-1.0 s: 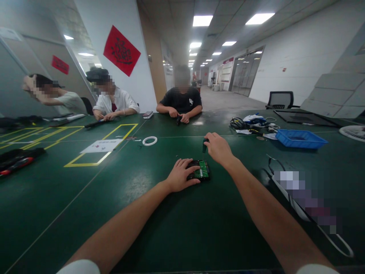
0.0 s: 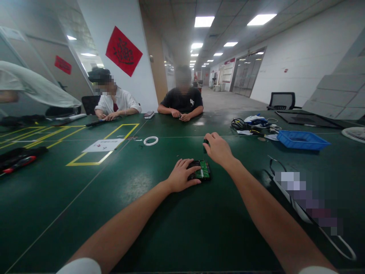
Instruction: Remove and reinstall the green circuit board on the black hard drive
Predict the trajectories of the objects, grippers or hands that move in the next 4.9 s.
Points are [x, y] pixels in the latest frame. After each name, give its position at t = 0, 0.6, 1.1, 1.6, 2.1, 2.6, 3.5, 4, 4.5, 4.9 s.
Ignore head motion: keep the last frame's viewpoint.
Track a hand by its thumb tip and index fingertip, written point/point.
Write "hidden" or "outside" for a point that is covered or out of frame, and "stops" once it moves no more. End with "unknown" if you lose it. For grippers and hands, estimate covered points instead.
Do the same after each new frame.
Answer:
dark green-handled screwdriver: [206, 142] [206, 149] [205, 148] [206, 146] [205, 149] [204, 148] [205, 149] [206, 147] [208, 144] [214, 146]
right hand: [205, 142]/[205, 140] [205, 151]/[204, 147] [204, 149]/[204, 146] [204, 149]/[206, 145] [204, 151]/[203, 146] [204, 150]/[203, 146] [205, 150]/[203, 145] [204, 148]/[204, 143] [205, 146]/[206, 139] [213, 148]/[213, 145]

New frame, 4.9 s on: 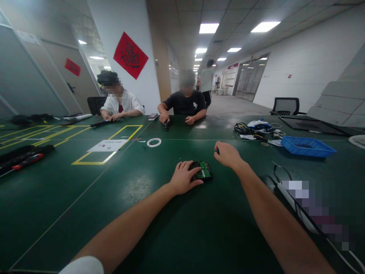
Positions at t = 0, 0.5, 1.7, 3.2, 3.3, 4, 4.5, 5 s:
dark green-handled screwdriver: [217, 150] [217, 151] [216, 151] [212, 151] [214, 154] [209, 164] stops
left hand: [202, 183]/[201, 168] [176, 157]/[176, 157] [177, 154]/[177, 155] [201, 154]/[202, 152] [198, 160]/[200, 157] [201, 173]/[204, 167] stops
right hand: [217, 152]/[217, 149] [217, 153]/[216, 150] [213, 151]/[215, 141] [208, 152]/[207, 153] [210, 157]/[209, 158] [210, 170]/[208, 170] [209, 170]/[207, 170] [208, 168]/[207, 168]

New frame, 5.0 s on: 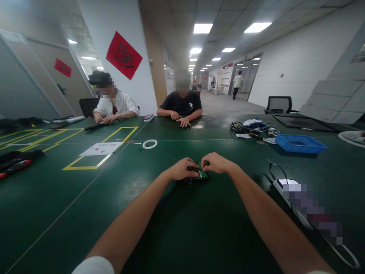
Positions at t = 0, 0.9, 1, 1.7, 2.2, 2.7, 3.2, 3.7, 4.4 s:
dark green-handled screwdriver: [206, 163] [212, 148] [218, 148] [215, 153] [215, 152] [208, 154] [211, 152] [210, 152] [208, 156]
left hand: [198, 175]/[200, 169] [196, 183]/[200, 168] [194, 188]/[201, 168] [200, 184]/[202, 166] stops
right hand: [205, 169]/[204, 168] [204, 147]/[208, 154] [212, 136]/[214, 148] [213, 140]/[215, 150] [213, 140]/[213, 150] [208, 144]/[204, 147] [210, 143]/[209, 151] [209, 144]/[208, 151] [206, 147]/[201, 152]

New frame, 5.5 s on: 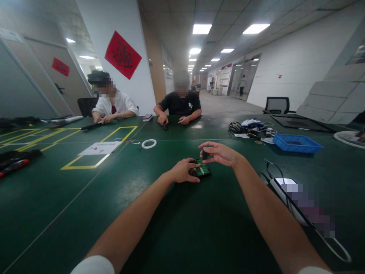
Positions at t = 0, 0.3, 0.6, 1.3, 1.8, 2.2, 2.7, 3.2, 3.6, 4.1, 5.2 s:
dark green-handled screwdriver: [205, 155] [207, 156] [207, 156] [206, 155] [206, 156] [207, 154] [210, 154] [209, 149] [208, 149] [204, 148] [227, 155]
right hand: [205, 149]/[202, 148] [205, 151]/[204, 150] [203, 148]/[201, 149] [204, 149]/[203, 150] [203, 148]/[201, 153] [206, 147]/[202, 147] [208, 146]/[207, 149] [205, 150]/[207, 147] [203, 148]/[205, 144] [201, 149]/[202, 140] [222, 153]/[228, 147]

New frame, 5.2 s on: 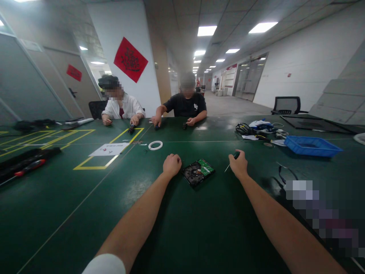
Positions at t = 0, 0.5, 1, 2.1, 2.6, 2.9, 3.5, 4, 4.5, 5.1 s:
dark green-handled screwdriver: [235, 158] [234, 159] [224, 166] [215, 162] [215, 165] [215, 166] [223, 147] [224, 152] [219, 153] [218, 154]
left hand: [180, 159]/[180, 161] [181, 159]/[181, 161] [194, 153]/[193, 151] [205, 161]/[207, 159] [207, 184]/[207, 167] [207, 184]/[207, 167] [211, 182]/[204, 167] [193, 161]/[189, 156] [198, 164]/[196, 160] [198, 164]/[196, 163]
right hand: [231, 155]/[236, 150] [230, 157]/[234, 151] [214, 157]/[216, 155] [210, 162]/[210, 163] [211, 168]/[212, 169] [213, 169]/[212, 170] [220, 150]/[220, 141] [221, 154]/[228, 142] [214, 157]/[223, 145] [213, 158]/[221, 145]

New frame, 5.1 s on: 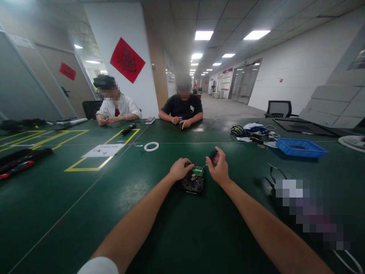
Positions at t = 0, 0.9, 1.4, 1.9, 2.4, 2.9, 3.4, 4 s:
left hand: [193, 165]/[191, 164] [193, 166]/[192, 165] [192, 166]/[191, 166] [191, 166]/[191, 165] [189, 163]/[190, 165] [185, 167]/[190, 164] [185, 167]/[190, 164] [179, 161]/[179, 162]
right hand: [207, 159]/[216, 147] [207, 158]/[210, 148] stops

